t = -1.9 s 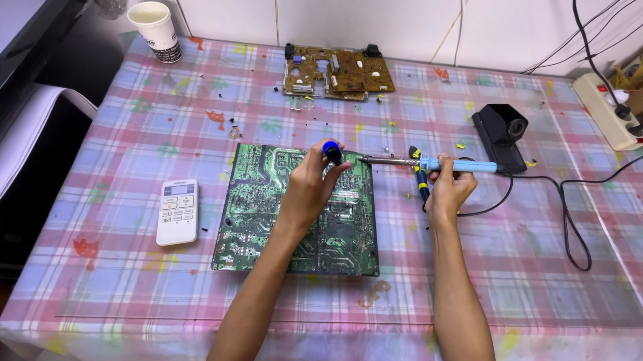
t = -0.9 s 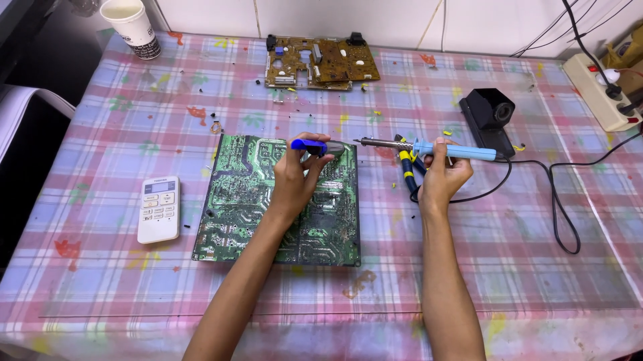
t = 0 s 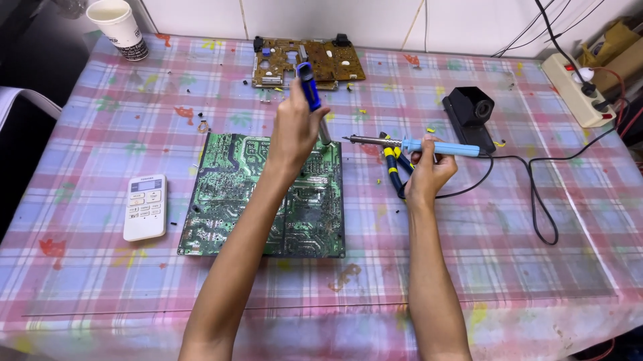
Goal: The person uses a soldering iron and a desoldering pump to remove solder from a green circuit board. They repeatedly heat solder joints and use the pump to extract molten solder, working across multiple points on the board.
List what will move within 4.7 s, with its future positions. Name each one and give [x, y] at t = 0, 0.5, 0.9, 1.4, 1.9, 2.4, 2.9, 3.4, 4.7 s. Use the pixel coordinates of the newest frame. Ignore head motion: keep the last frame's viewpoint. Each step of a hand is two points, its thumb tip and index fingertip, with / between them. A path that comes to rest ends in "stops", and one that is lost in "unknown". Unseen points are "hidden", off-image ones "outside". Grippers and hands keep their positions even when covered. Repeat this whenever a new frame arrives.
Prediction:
light blue soldering iron: [412, 145] [400, 147] [398, 146] [386, 113] [367, 103] [358, 99] [358, 98] [342, 91] [351, 90]
blue and silver desoldering pump: [313, 100] [288, 129] [286, 128] [281, 127] [272, 124] [262, 121] [213, 133] [253, 154] [250, 147]
left hand: [325, 110]/[310, 88] [299, 132]/[287, 120] [301, 134]/[285, 121] [295, 133]/[279, 121] [284, 127]/[262, 114] [272, 118]/[247, 107] [204, 134]/[232, 133] [253, 158]/[263, 164] [245, 154]/[263, 162]
right hand: [425, 136]/[425, 138] [408, 136]/[409, 140] [408, 136]/[408, 139] [385, 100]/[390, 107] [362, 91]/[367, 97] [348, 95]/[355, 92] [348, 96]/[354, 92] [331, 97]/[336, 93] [337, 97]/[342, 93]

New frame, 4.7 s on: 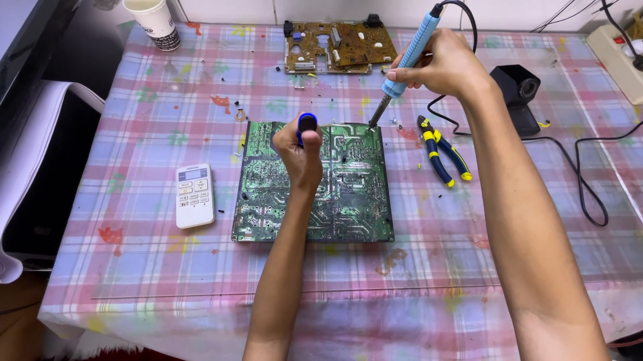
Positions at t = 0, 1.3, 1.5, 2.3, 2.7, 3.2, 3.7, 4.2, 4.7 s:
light blue soldering iron: [404, 69] [410, 73] [428, 111] [410, 176] [441, 158] [444, 156] [424, 178] [431, 171] [430, 174]
blue and silver desoldering pump: [307, 130] [281, 121] [302, 111] [340, 116] stops
left hand: [308, 138]/[316, 146] [296, 119]/[279, 113] [324, 108]/[306, 94] [356, 120]/[345, 111] stops
right hand: [389, 77]/[393, 72] [399, 72]/[405, 74] [421, 107]/[426, 107] [402, 175]/[406, 175] [447, 153]/[446, 154] [451, 149]/[450, 152] [418, 174]/[421, 178] [431, 165]/[433, 169] [423, 174]/[426, 175]

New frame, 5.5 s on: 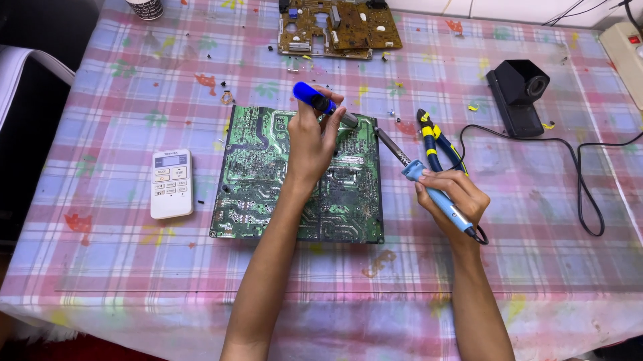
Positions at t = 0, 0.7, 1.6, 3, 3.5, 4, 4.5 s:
light blue soldering iron: [424, 182] [437, 160] [450, 149] [450, 149] [452, 130] [439, 81] [432, 73]
right hand: [418, 179]/[420, 181] [441, 151]/[441, 156] [460, 136]/[459, 147] [460, 136]/[459, 146] [454, 116]/[455, 123] [435, 74]/[434, 76] [423, 74]/[427, 77]

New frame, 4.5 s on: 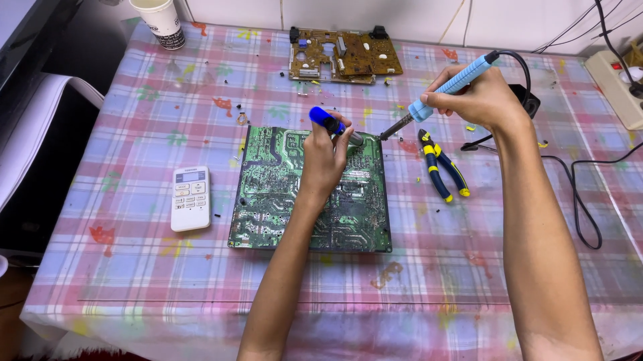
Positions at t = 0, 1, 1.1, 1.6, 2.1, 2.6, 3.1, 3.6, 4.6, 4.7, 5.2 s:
light blue soldering iron: [434, 99] [435, 100] [439, 102] [451, 156] [449, 163] [446, 162] [452, 167] [444, 169] [444, 168] [443, 167] [438, 170]
right hand: [425, 100]/[429, 102] [428, 101]/[430, 94] [434, 100]/[435, 97] [462, 148]/[463, 155] [457, 151]/[457, 161] [457, 156]/[459, 165] [459, 158]/[460, 168] [450, 158]/[451, 168] [451, 157]/[449, 166] [450, 157]/[449, 166] [440, 158]/[442, 166]

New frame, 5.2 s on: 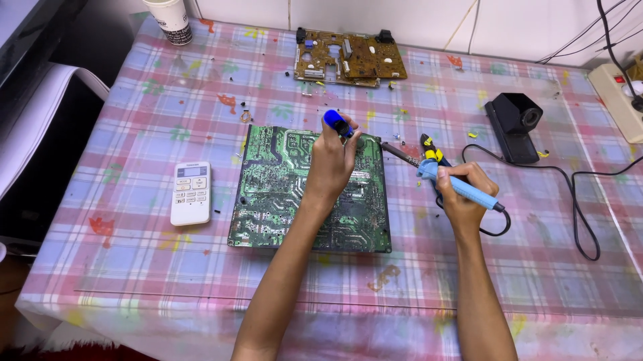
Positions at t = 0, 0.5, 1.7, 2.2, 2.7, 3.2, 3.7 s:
light blue soldering iron: [439, 174] [441, 182] [428, 182] [433, 182] [434, 177] stops
right hand: [441, 163]/[443, 170] [446, 175]/[445, 180] [437, 175]/[433, 180] [443, 171]/[441, 181] [444, 168]/[443, 180] [446, 168]/[447, 177] [450, 170]/[449, 179]

